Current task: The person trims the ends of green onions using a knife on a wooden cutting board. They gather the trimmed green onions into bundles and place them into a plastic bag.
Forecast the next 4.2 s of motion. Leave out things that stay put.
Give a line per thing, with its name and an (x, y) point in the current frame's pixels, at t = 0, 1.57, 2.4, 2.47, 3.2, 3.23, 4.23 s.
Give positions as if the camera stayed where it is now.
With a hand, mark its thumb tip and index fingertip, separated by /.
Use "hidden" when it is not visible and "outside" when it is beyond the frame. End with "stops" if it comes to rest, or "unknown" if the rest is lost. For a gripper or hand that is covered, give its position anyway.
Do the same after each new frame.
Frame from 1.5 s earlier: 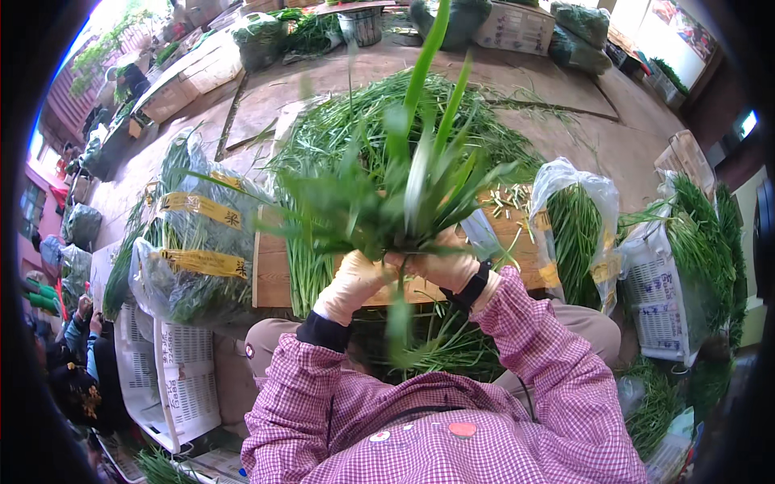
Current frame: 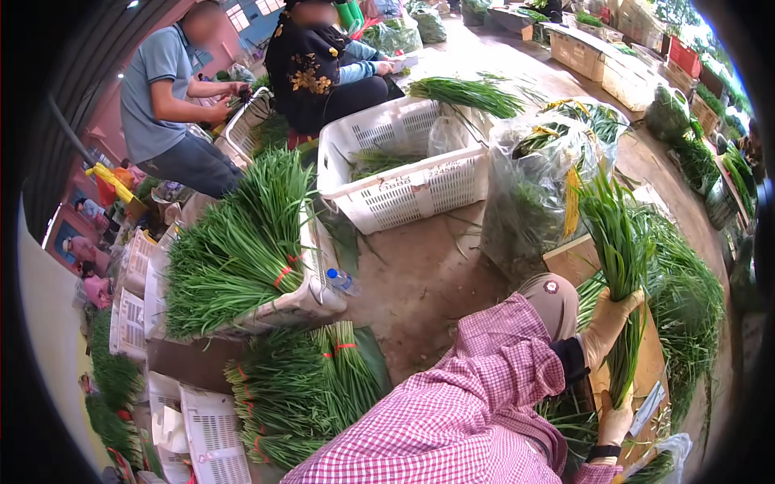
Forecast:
bunch of green onions: (621, 284) (598, 287) (595, 325) (597, 329) (613, 332) (616, 335) (626, 330)
left hand: (640, 293)/(641, 292) (622, 323)/(632, 321) (597, 272)/(602, 266) (601, 277)/(606, 270) (616, 304)/(615, 296) (619, 311)/(618, 302) (621, 339)/(631, 327)
right hand: (606, 395)/(628, 380) (582, 417)/(605, 403) (618, 423)/(624, 410) (615, 422)/(625, 409) (609, 420)/(614, 411) (616, 414)/(622, 402) (630, 391)/(629, 384)

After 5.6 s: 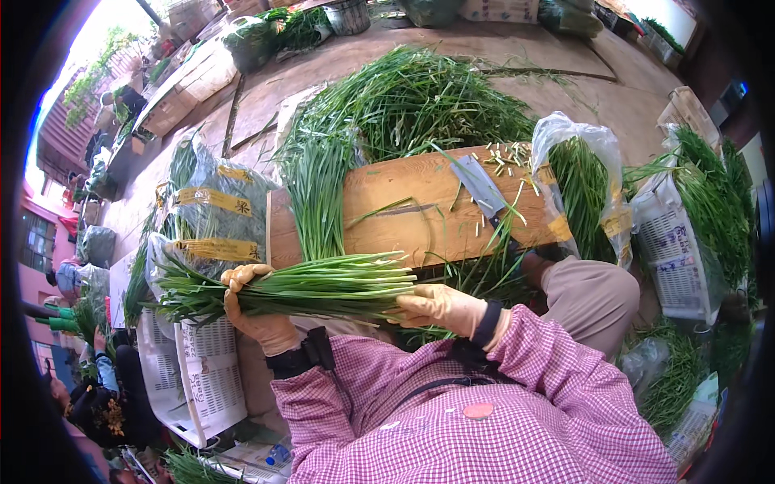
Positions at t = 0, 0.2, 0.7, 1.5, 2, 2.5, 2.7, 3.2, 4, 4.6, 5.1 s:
bunch of green onions: (297, 288) (296, 287) (294, 274) (324, 265) (335, 263) (344, 256) (343, 260) (325, 261) (297, 250) (291, 262) (309, 273)
single green onion stalk: (506, 220) (506, 220) (506, 220) (504, 227) (504, 234) (408, 231) (394, 260) hidden hidden hidden hidden
left hand: (232, 293)/(225, 283) (236, 291)/(230, 281) (236, 281)/(239, 274) (284, 249)/(281, 231) (315, 246)/(313, 227) (345, 248)/(347, 232) (349, 255)/(349, 240) (337, 266)/(339, 251) (248, 245)/(245, 237) (243, 267)/(244, 261) (262, 276)/(262, 267)
right hand: (399, 302)/(388, 301) (397, 292)/(384, 287) (442, 310)/(437, 302) (514, 204)/(503, 194) (545, 238)/(539, 228) (476, 265)/(469, 253) (455, 285)/(447, 277) (427, 295)/(402, 269) (444, 243)/(444, 215) (454, 280)/(447, 254) (403, 297)/(381, 273)

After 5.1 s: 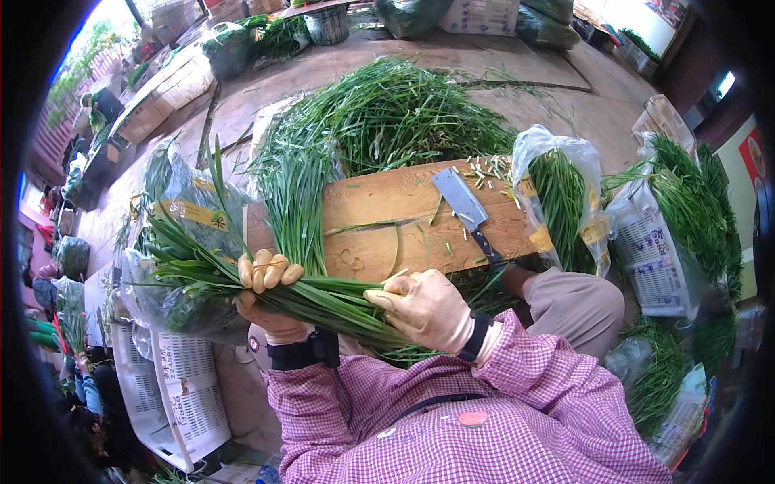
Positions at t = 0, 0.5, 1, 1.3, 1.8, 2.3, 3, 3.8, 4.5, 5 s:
bunch of green onions: (297, 294) (280, 302) (285, 290) (282, 291) (287, 284) (294, 262) (345, 248) (396, 234) (393, 247) (393, 247)
left hand: (247, 298)/(247, 289) (214, 310)/(215, 306) (231, 295)/(231, 288) (233, 296)/(231, 288) (254, 287)/(248, 279) (278, 254)/(278, 246) (334, 226)/(336, 226) (393, 271)/(386, 271) (390, 275)/(399, 273) (397, 276)/(400, 275)
right hand: (393, 314)/(370, 292) (466, 330)/(461, 315) (441, 330)/(447, 304) (454, 328)/(456, 304) (392, 244)/(389, 219) (404, 250)/(396, 233) (395, 323)/(408, 270) (414, 288)/(404, 294) (432, 279)/(420, 282) (425, 288)/(427, 276)

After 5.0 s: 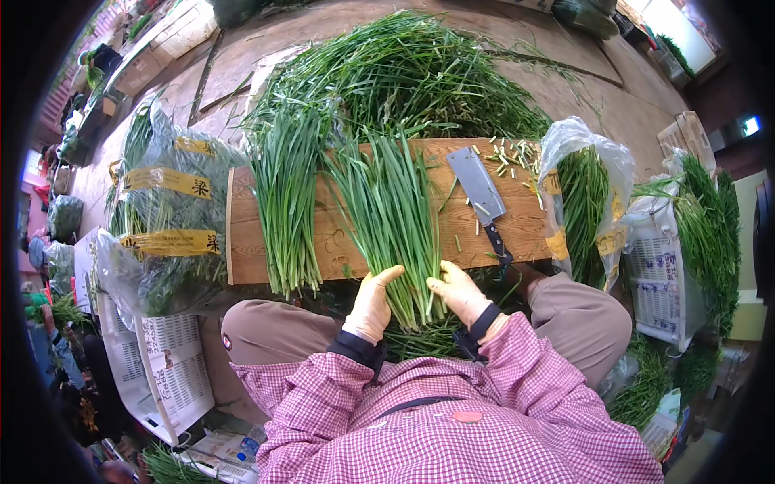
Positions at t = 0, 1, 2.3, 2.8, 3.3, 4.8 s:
left hand: (395, 266)/(398, 263) (397, 266)/(420, 256) (400, 273)/(419, 265) (389, 256)/(415, 256) (393, 259)/(416, 258) (412, 265)/(411, 253)
right hand: (425, 281)/(428, 265) (440, 252)/(442, 249) (451, 257)/(451, 261) (424, 277)/(421, 274) (429, 269)/(436, 270) (434, 291)/(443, 274)

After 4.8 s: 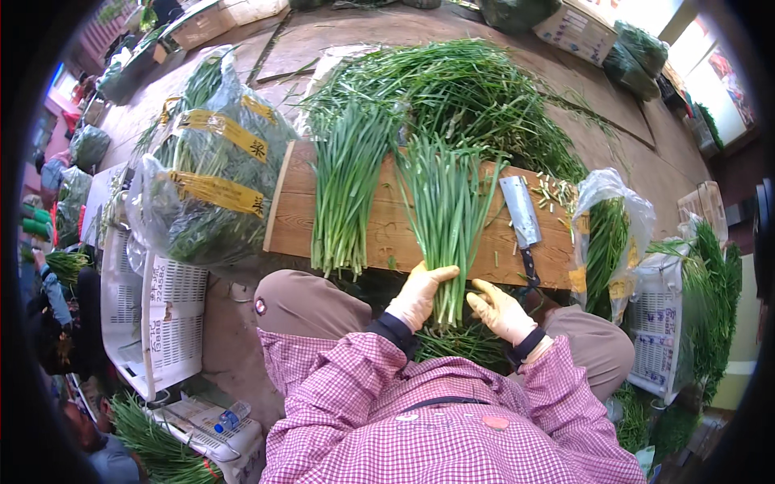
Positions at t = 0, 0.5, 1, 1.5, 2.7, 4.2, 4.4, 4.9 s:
bunch of green onions: (446, 227) (367, 152) (341, 187) (339, 192) (342, 189) hidden hidden (343, 188)
left hand: (454, 269)/(454, 259) (384, 209)/(379, 189) (322, 212)/(284, 210) (313, 220)/(305, 207) (321, 231)/(323, 211) unknown
right hand: (469, 297)/(475, 285) (376, 240)/(386, 216) (384, 240)/(390, 208) (364, 250)/(358, 238) (353, 191)/(359, 189) (384, 265)/(387, 261) (389, 272)/(390, 269) (404, 324)/(403, 320)

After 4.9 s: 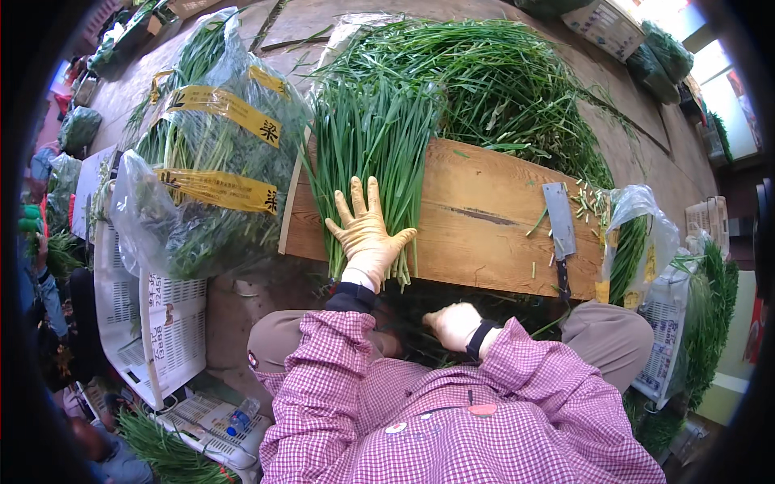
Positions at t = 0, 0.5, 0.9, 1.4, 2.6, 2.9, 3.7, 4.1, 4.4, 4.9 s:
right hand: (433, 330)/(431, 325) (400, 297)/(401, 295) (389, 310)/(384, 300) (396, 262)/(384, 251) (365, 233)/(371, 234) (381, 215)/(379, 211) (429, 309)/(435, 301) (413, 260)/(417, 232) (414, 250)/(406, 241) (499, 267)/(458, 265)

